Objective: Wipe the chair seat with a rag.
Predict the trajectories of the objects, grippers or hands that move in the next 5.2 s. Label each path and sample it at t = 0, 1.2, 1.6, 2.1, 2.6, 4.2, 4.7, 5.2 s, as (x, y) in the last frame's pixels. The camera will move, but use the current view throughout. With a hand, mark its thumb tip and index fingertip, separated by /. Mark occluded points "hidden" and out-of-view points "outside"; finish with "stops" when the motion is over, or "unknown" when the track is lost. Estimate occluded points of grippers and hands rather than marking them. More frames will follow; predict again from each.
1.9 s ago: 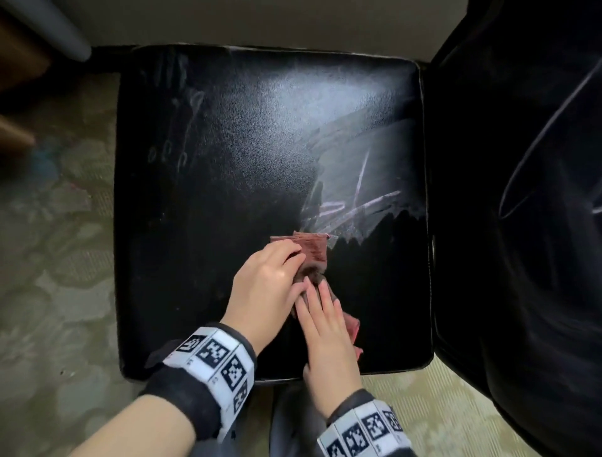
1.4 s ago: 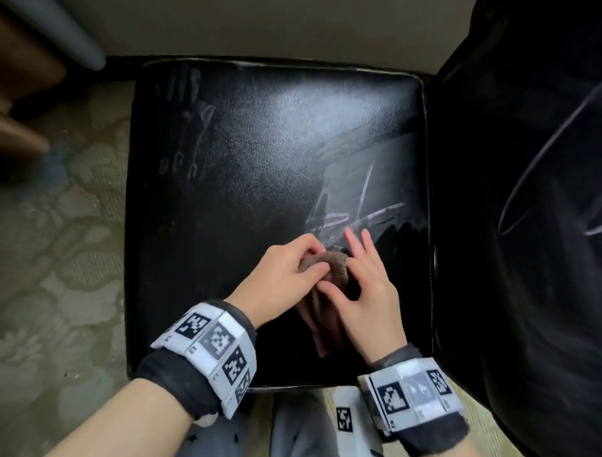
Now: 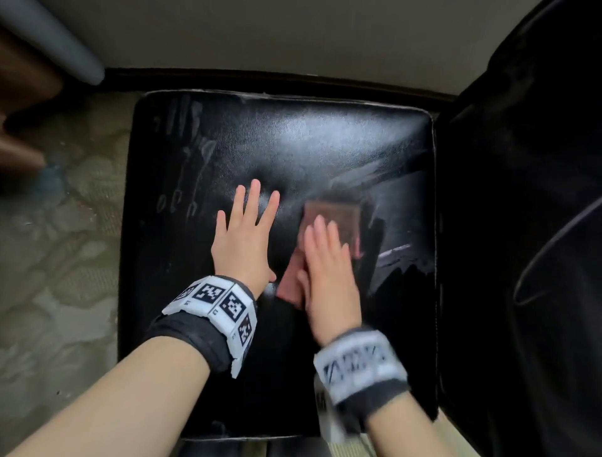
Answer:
reddish-pink rag: (325, 226) (388, 256) (394, 249) (304, 213) (190, 312) (408, 118) (339, 249) (258, 404)
black leather chair: (381, 259) (381, 259) (381, 259) (381, 259) (381, 259) (381, 259) (382, 258) (365, 240)
left hand: (274, 273)/(275, 189) (276, 272)/(273, 188) (280, 272)/(271, 188) (206, 287)/(179, 217) (135, 306)/(139, 237) (141, 303)/(105, 247) (145, 310)/(117, 256) (161, 349)/(137, 304)
right hand: (302, 276)/(310, 234) (374, 260)/(412, 229) (391, 251)/(409, 227) (283, 262)/(285, 224) (221, 346)/(189, 334) (388, 154)/(400, 126) unknown

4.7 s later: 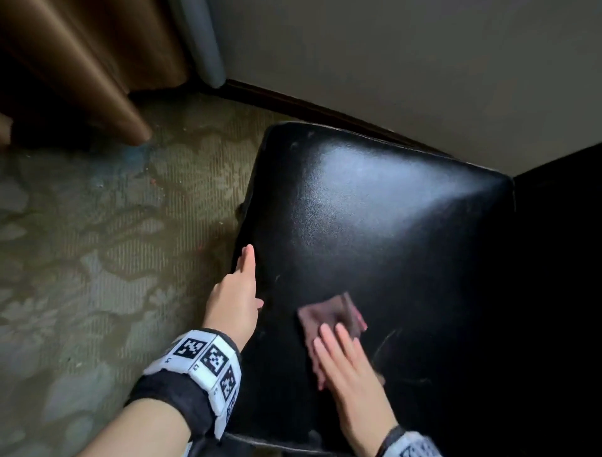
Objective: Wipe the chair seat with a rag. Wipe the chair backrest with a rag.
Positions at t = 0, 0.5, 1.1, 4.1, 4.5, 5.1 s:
reddish-pink rag: (440, 286) (348, 411) (359, 379) hidden hidden hidden
black leather chair: (442, 306) (426, 287) (438, 260) hidden hidden hidden
left hand: (255, 293)/(245, 238) (256, 335)/(241, 287) (264, 269)/(249, 196) unknown

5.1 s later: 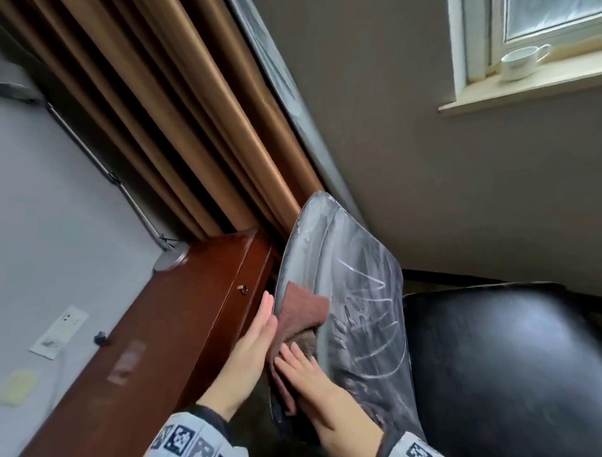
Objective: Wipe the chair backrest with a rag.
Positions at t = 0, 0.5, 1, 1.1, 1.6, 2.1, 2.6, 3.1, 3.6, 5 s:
reddish-pink rag: hidden (293, 335) (289, 307) (295, 267) (304, 235) (321, 208) (329, 190) (332, 214) (355, 232) (369, 232)
black leather chair: (386, 353) (386, 353) (386, 353) (375, 327) (375, 332) (373, 327) (376, 332) stops

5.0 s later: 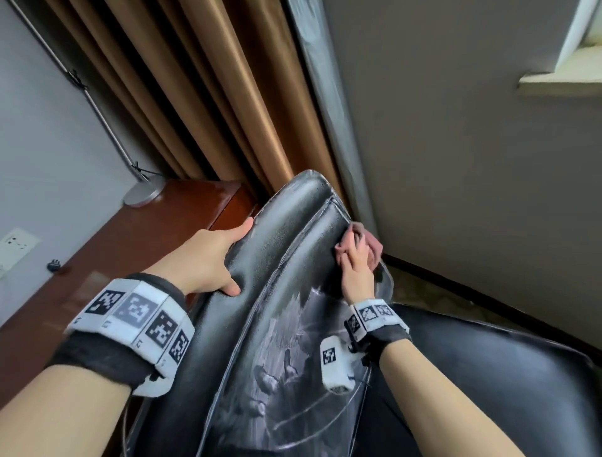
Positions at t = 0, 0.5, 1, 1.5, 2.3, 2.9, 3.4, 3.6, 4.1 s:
reddish-pink rag: (360, 243) (272, 308) outside outside outside outside (310, 428) (300, 335) (325, 288)
left hand: (237, 291)/(248, 215) (232, 315)/(246, 242) outside/(144, 407) outside/(134, 448) outside outside outside/(225, 437) (272, 451)/(228, 425) (289, 417)/(243, 381)
right hand: (345, 252)/(351, 232) (276, 355)/(251, 319) outside outside outside outside (314, 447)/(291, 436) (296, 353)/(282, 336) (314, 303)/(306, 284)

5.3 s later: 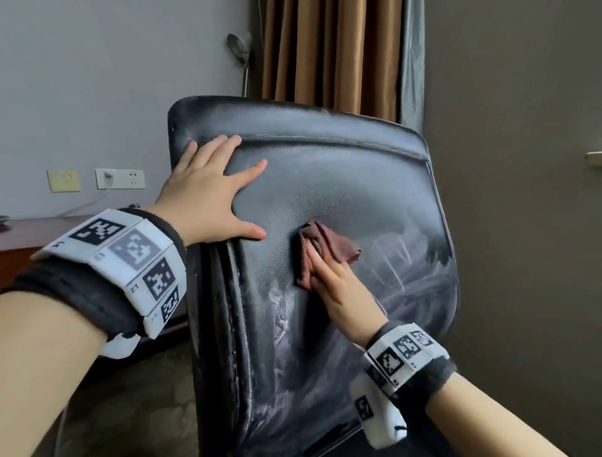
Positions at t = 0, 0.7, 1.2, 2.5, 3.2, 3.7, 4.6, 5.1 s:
reddish-pink rag: (325, 247) (278, 319) (292, 381) outside (280, 382) (322, 338) (395, 246) (405, 234)
left hand: (269, 233)/(267, 156) (264, 260)/(261, 181) (259, 303)/(258, 223) (261, 315)/(267, 256) (257, 358)/(273, 299) (268, 371)/(278, 304) (309, 341)/(313, 250) (324, 318)/(329, 236)
right hand: (313, 274)/(306, 241) (257, 367)/(254, 312) (270, 437)/(272, 363) (276, 435)/(271, 430) (309, 368)/(310, 348) (313, 388)/(319, 313) (395, 278)/(373, 243) (406, 261)/(400, 231)

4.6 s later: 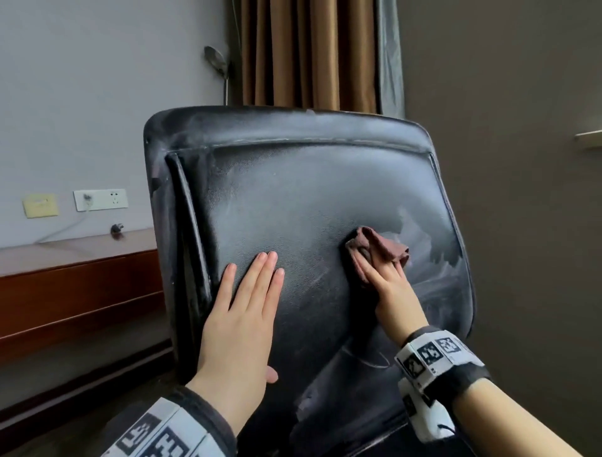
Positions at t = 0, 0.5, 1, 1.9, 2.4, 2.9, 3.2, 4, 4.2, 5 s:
reddish-pink rag: (376, 249) (388, 234) (417, 217) (446, 257) (467, 317) (338, 334) (433, 286) (346, 348) (345, 346) (310, 378)
left hand: (283, 363)/(278, 260) (300, 335)/(297, 243) (301, 336)/(296, 246) (306, 338)/(293, 248) (305, 342)/(292, 251) (305, 342)/(292, 250) (307, 342)/(295, 252) stops
right hand: (379, 284)/(352, 247) (392, 263)/(382, 231) (432, 244)/(413, 208) (451, 296)/(447, 245) (450, 347)/(472, 315) (352, 371)/(338, 312) (419, 323)/(440, 277) (355, 372)/(348, 360) (358, 377)/(353, 371) (310, 391)/(309, 368)

